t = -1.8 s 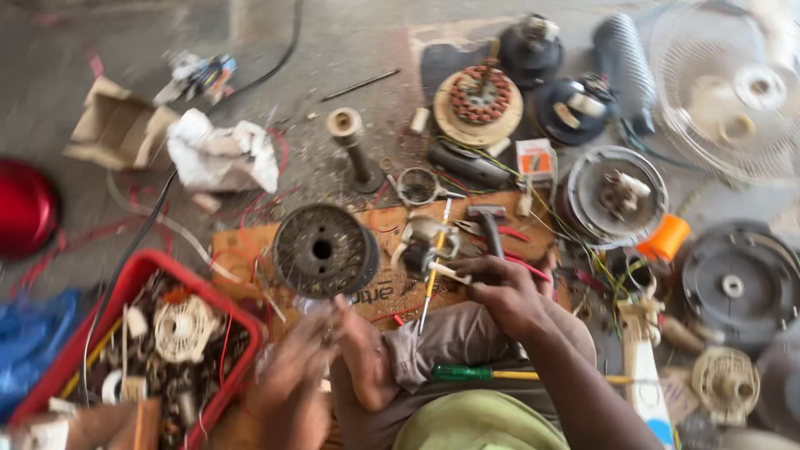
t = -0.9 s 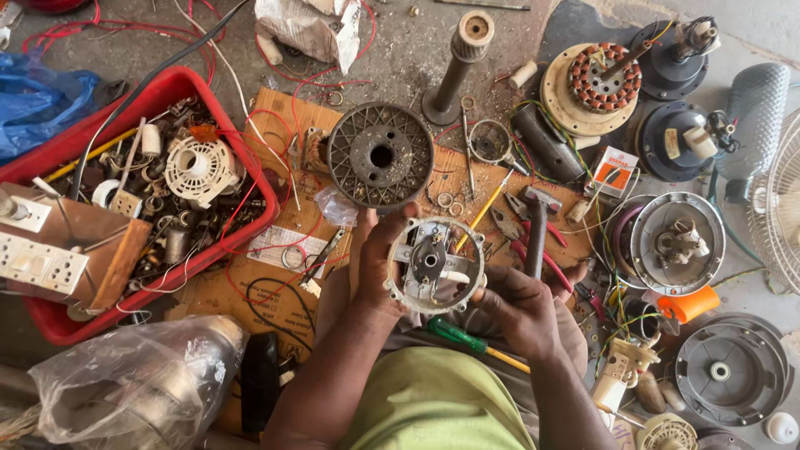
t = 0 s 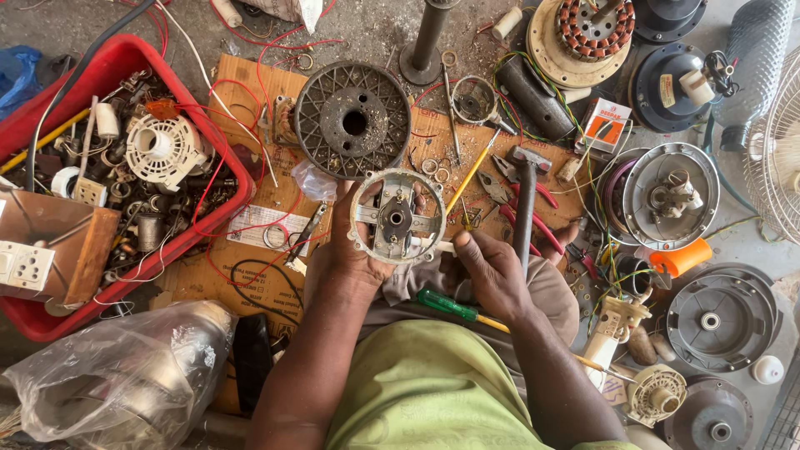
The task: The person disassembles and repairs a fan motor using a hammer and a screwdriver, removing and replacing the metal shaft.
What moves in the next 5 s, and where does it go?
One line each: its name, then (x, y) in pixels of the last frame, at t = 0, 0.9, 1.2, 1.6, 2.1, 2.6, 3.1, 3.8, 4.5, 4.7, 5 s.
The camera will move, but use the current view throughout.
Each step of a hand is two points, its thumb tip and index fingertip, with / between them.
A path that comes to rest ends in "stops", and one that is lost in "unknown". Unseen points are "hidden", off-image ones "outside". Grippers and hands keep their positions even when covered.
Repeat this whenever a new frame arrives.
round metal motor end cover with gearbox: (398, 216) (391, 223) (392, 225) (373, 229) (361, 227) (366, 225) (360, 221) (385, 225) (402, 226) (413, 232) (429, 249)
left hand: (374, 181)/(374, 155) (353, 181)/(397, 187) (353, 180)/(400, 189) (355, 188)/(387, 195) (354, 193)/(378, 195) (352, 177)/(377, 182) (344, 167)/(373, 175) (343, 177)/(399, 190) (388, 194)/(384, 172) (398, 196)/(372, 162) (413, 214)/(364, 168)
right hand: (459, 240)/(446, 254) (454, 274)/(449, 258) (454, 253)/(444, 268) (440, 251)/(433, 273) (434, 283)/(442, 252) (431, 282)/(431, 258) (417, 284)/(417, 271) (410, 262)/(412, 249) (432, 253)/(426, 228) (471, 251)/(453, 211) (432, 276)/(439, 227)

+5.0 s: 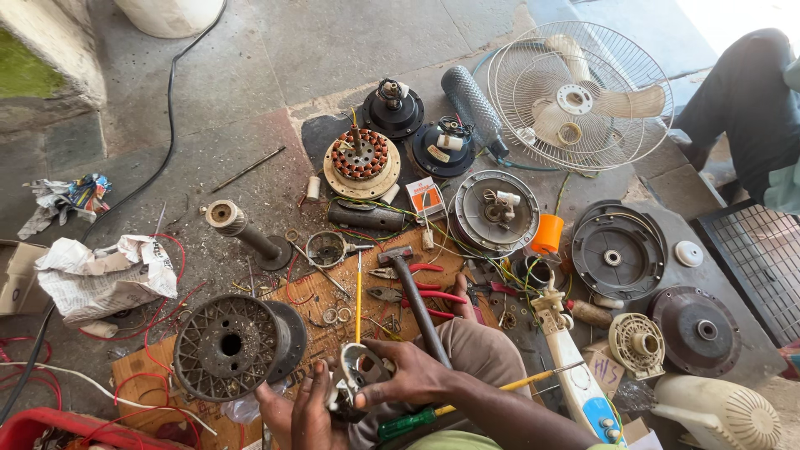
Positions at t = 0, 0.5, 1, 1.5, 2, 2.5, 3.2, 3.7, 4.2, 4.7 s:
round metal motor end cover with gearbox: (359, 379) (367, 390) (367, 394) (371, 397) (374, 401) (376, 403) (377, 402) (390, 380) (428, 307) (438, 297)
left hand: (322, 364)/(267, 358) (323, 395)/(324, 359) (334, 399)/(331, 365) (349, 410)/(327, 377) (341, 412)/(337, 399) (335, 414)/(342, 392) (342, 412)/(347, 391) (288, 381)/(316, 356) (333, 352)/(287, 349) (345, 346)/(341, 344)
right hand: (365, 402)/(363, 351) (379, 361)/(357, 369) (382, 384)/(373, 365) (386, 393)/(368, 379) (384, 389)/(370, 387) (383, 378)/(368, 396) (379, 381)/(373, 400) (400, 355)/(365, 364) (453, 288)/(422, 301) (468, 280)/(436, 299)

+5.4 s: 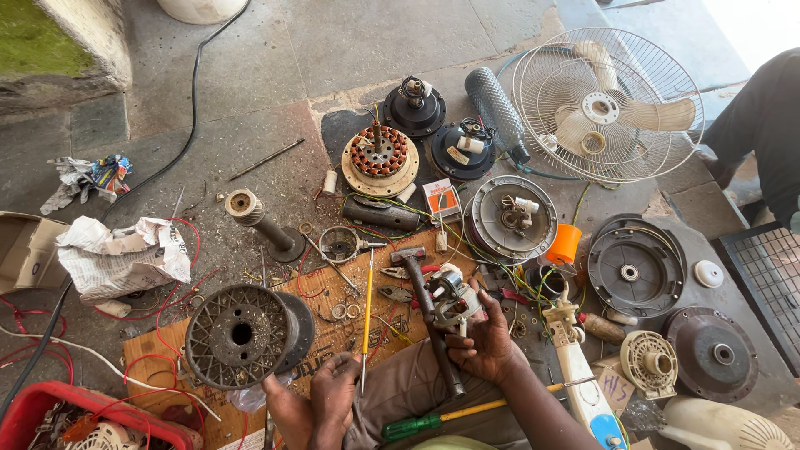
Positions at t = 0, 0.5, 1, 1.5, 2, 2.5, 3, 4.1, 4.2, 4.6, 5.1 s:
right hand: (484, 286)/(445, 290) (484, 284)/(449, 290) (486, 286)/(449, 291) (487, 284)/(441, 294) (485, 287)/(445, 297) (485, 288)/(441, 302) (484, 286)/(445, 298) (485, 289)/(440, 306) (485, 290)/(441, 305) (483, 288)/(440, 305) (484, 288)/(443, 299)

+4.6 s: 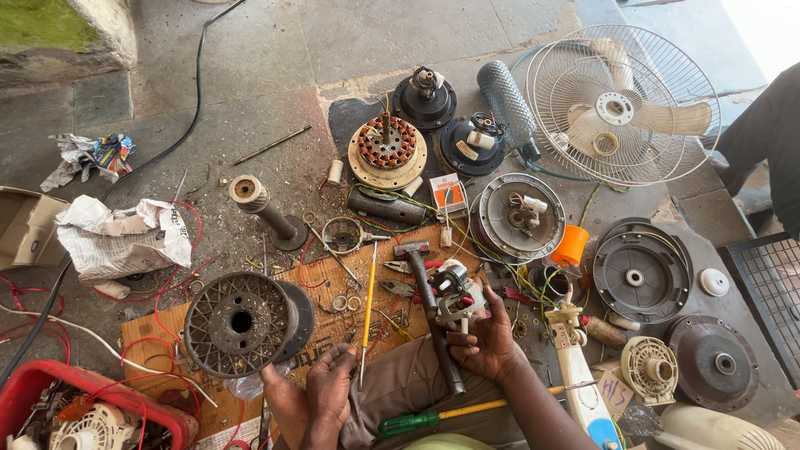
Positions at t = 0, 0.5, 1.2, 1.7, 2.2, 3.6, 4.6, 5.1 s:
yellow screwdriver shaft without handle: (368, 311) (369, 312) (359, 305) (353, 303) (369, 301) (375, 282) (372, 286) (380, 274)
left hand: (354, 340)/(352, 336) (368, 342)/(362, 339) (354, 343)/(350, 334) (334, 340)/(342, 340) (331, 351)/(334, 347) (354, 323)/(363, 321) (348, 326)/(358, 323) (363, 325)/(370, 313)

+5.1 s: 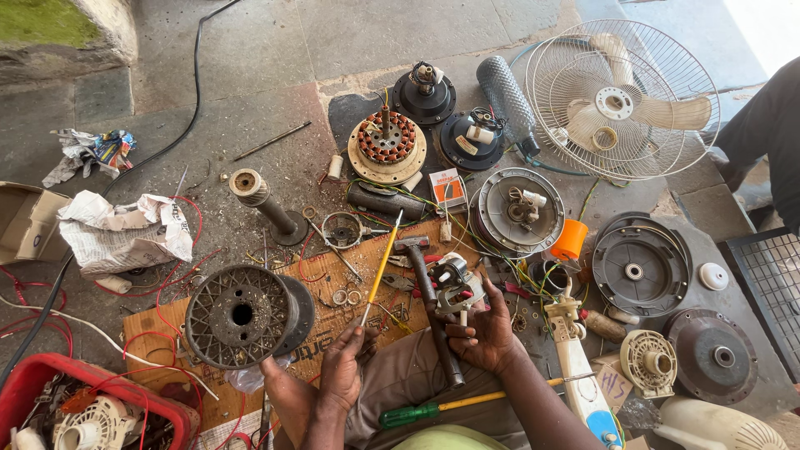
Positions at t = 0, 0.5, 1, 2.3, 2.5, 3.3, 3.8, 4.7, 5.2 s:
round metal motor end cover with gearbox: (456, 288) (458, 288) (457, 287) (457, 286) (457, 286) (399, 311) (366, 326) (349, 342) (347, 343)
left hand: (362, 320)/(369, 307) (353, 321)/(357, 317) (315, 332)/(323, 323) (331, 325)/(340, 323) (336, 323)/(344, 320) (332, 299)/(343, 298) (326, 311)/(346, 303) (315, 317)/(336, 307) (308, 323)/(335, 307)

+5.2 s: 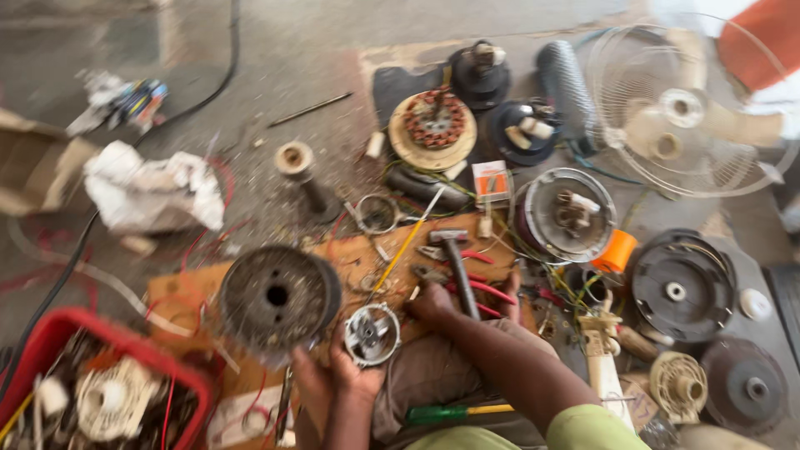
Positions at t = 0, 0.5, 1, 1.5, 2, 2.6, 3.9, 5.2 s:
round metal motor end cover with gearbox: (371, 335) (369, 359) (324, 360) (324, 366) (317, 392) (284, 382) (251, 373) (241, 374)
hammer with dark metal handle: (460, 274) (460, 274) (460, 274) (460, 274) (460, 274) (460, 274) (459, 286) (442, 244)
left hand: (333, 310)/(361, 296) (324, 336)/(350, 314) (271, 380)/(301, 347) (274, 402)/(292, 374) (256, 432)/(277, 396) (232, 418)/(248, 390) (217, 376)/(237, 351) (328, 326)/(326, 327)
right hand: (397, 303)/(412, 281) (342, 332)/(334, 319) (299, 383)/(274, 374) (331, 425)/(316, 398) (335, 437)/(312, 418) (381, 386)/(363, 366) (446, 294)/(455, 264) unknown

